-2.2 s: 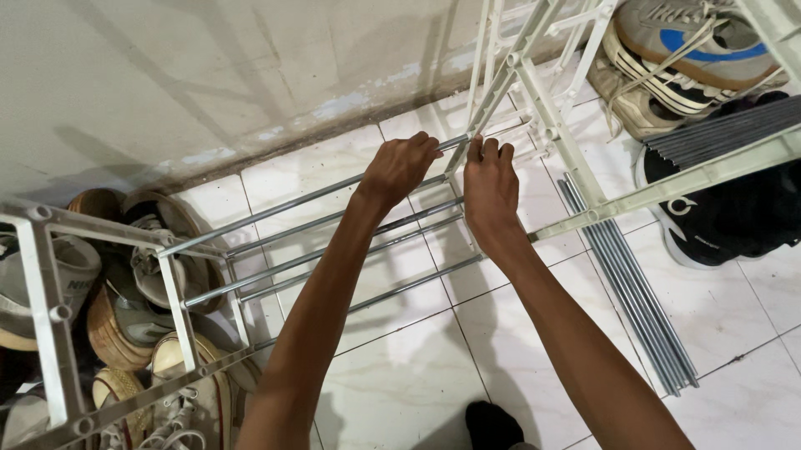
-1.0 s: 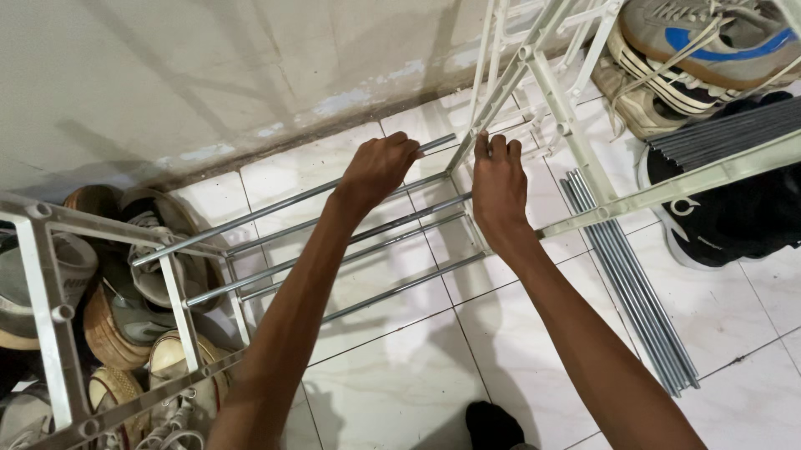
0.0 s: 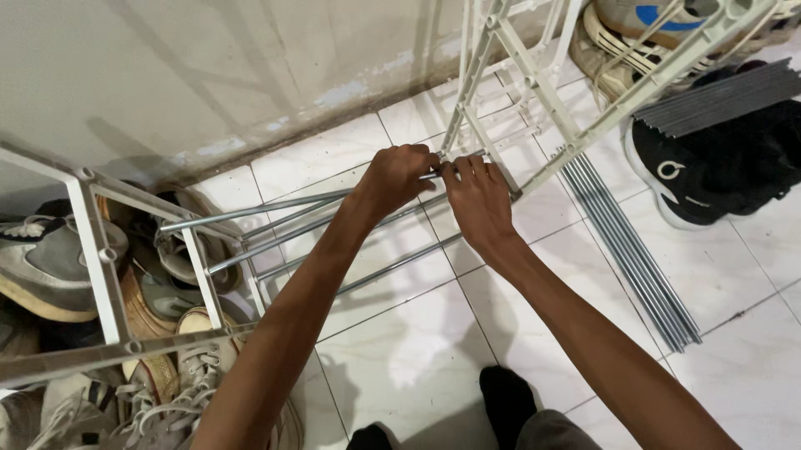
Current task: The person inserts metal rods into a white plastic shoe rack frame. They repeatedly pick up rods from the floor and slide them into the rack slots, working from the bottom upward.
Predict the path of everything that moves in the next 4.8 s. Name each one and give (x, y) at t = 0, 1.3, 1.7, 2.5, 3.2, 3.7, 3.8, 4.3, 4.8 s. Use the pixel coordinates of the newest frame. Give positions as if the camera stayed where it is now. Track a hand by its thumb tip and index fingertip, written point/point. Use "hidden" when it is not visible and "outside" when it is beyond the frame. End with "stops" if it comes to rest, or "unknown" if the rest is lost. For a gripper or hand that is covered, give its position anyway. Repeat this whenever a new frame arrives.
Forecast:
silver metal rod: (319, 199) (391, 179) (492, 203) (629, 238) (618, 249) hidden hidden hidden hidden
left hand: (433, 183)/(435, 170) (471, 205)/(468, 196) (510, 213)/(519, 211) (629, 253)/(646, 250) (616, 254)/(625, 254) (582, 233)/(591, 228) (562, 227)/(569, 222) (413, 209)/(416, 204) (272, 219)/(252, 192)
right hand: (460, 185)/(451, 169) (537, 219)/(525, 205) (614, 242)/(613, 237) (690, 301)/(685, 282) (653, 292)/(655, 284) (616, 234)/(618, 232) (594, 221)/(598, 223) (425, 206)/(430, 206) (282, 230)/(274, 215)

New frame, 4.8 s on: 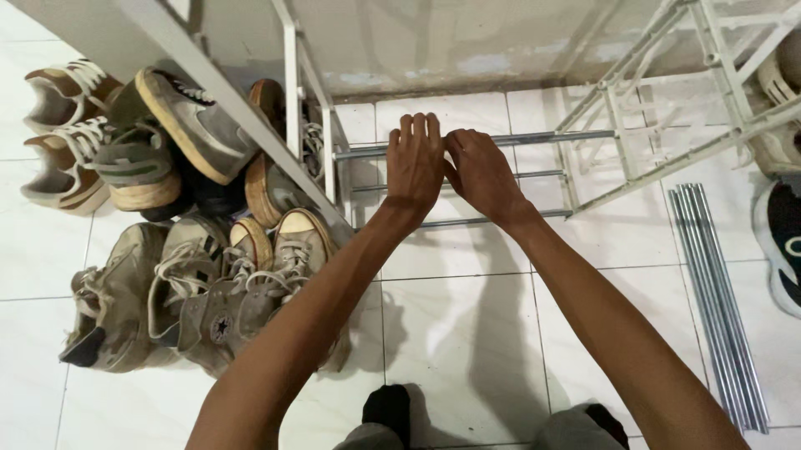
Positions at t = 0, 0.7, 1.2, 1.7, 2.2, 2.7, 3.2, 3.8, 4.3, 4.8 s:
silver metal rod: (476, 144) (492, 141) (483, 142) (482, 146) (478, 147) stops
left hand: (432, 151)/(428, 120) (385, 176)/(375, 136) (443, 157)/(453, 138) (454, 156)/(459, 146) (470, 151)/(468, 137) (474, 155)/(476, 144) (475, 150)/(474, 140) (478, 148)/(477, 140) (481, 140)/(478, 133) (476, 144)/(475, 136)
right hand: (443, 163)/(444, 146) (403, 151)/(409, 138) (484, 144)/(487, 133) (486, 144)/(489, 139) (487, 142)/(490, 137) (487, 143)/(493, 143) (484, 143)/(487, 140) (488, 150)/(493, 144) (488, 142)/(492, 134) (487, 142)/(490, 138)

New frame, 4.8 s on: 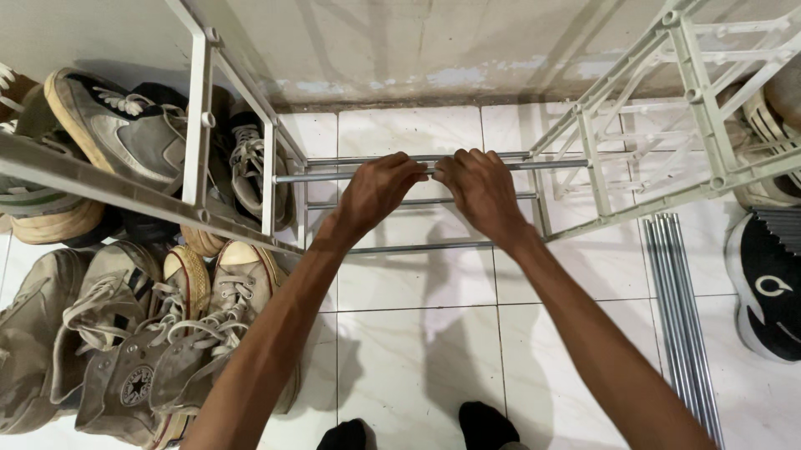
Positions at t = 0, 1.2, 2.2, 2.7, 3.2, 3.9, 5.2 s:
left hand: (423, 179)/(422, 170) (298, 227)/(271, 182) (288, 222)/(275, 174) (290, 223)/(271, 174) (286, 224)/(273, 175) (319, 205)/(311, 165) (514, 172)/(508, 163)
right hand: (436, 176)/(441, 169) (297, 186)/(299, 173) (300, 169)/(327, 179) (296, 182)/(294, 170) (287, 179)/(307, 176) (346, 157)/(350, 157) (524, 178)/(533, 156)

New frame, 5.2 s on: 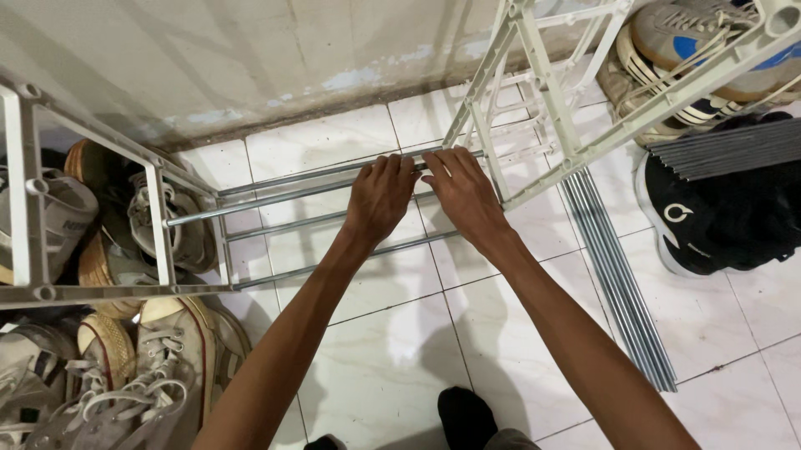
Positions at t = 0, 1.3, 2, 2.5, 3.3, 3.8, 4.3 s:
left hand: (416, 175)/(407, 169) (403, 183)/(401, 178) (409, 181)/(398, 185) (457, 172)/(456, 156) (462, 168)/(465, 159) (470, 160)/(456, 173) (474, 168)/(470, 151)
right hand: (427, 180)/(429, 157) (417, 184)/(415, 171) (419, 182)/(420, 167) (454, 245)/(467, 233) (482, 176)/(493, 135) (482, 175)/(486, 137) (486, 172)/(491, 131)

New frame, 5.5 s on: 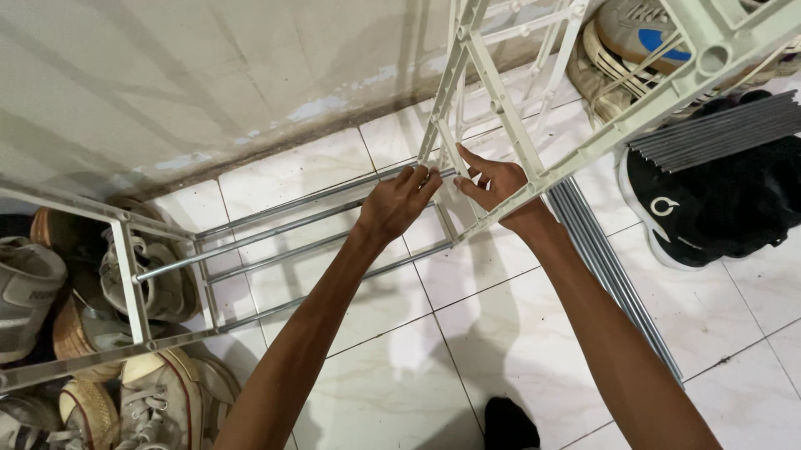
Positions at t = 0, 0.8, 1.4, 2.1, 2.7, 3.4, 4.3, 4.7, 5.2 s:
left hand: (422, 188)/(432, 173) (443, 182)/(427, 183) (426, 185)/(432, 168) (416, 184)/(416, 174) (418, 189)/(422, 181) (374, 208)/(364, 197) (286, 226)/(283, 227) (280, 231)/(274, 222) (285, 237)/(280, 232)
right hand: (456, 183)/(457, 144) (457, 187)/(459, 147) (464, 174)/(464, 153) (441, 251)/(443, 237) (452, 194)/(451, 166) (376, 207)/(375, 186) (315, 215)/(335, 221) (295, 231)/(292, 214) (297, 223)/(321, 230)

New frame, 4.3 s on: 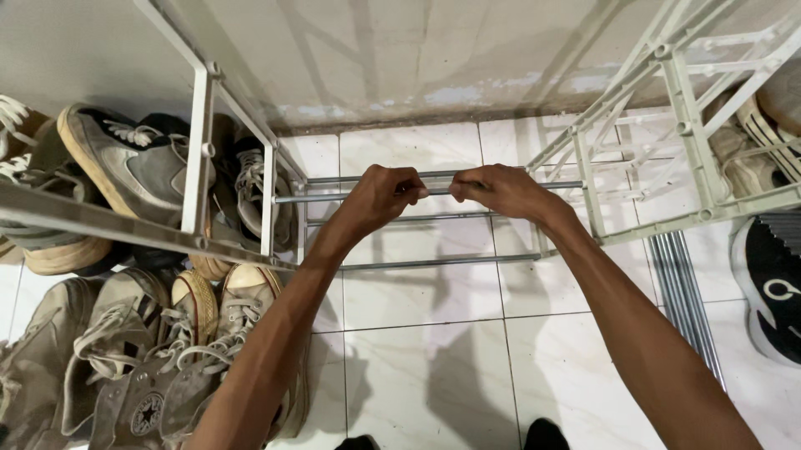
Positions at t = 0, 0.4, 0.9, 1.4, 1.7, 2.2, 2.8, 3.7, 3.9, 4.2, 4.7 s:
left hand: (428, 190)/(421, 190) (415, 194)/(415, 184) (421, 200)/(415, 194) (364, 193)/(352, 171) (299, 231)/(270, 192) (273, 233)/(268, 187) (280, 237)/(270, 202) (281, 238)/(273, 203) (281, 235)/(273, 200) (271, 231)/(267, 202) (276, 226)/(269, 211)
right hand: (453, 188)/(463, 199) (435, 198)/(438, 181) (434, 191)/(448, 204) (382, 200)/(382, 183) (303, 208)/(306, 193) (290, 199)/(309, 199) (290, 208)/(290, 193) (285, 206)/(290, 193) (282, 206)/(290, 200) (284, 202)/(302, 199) (283, 208)/(292, 195)

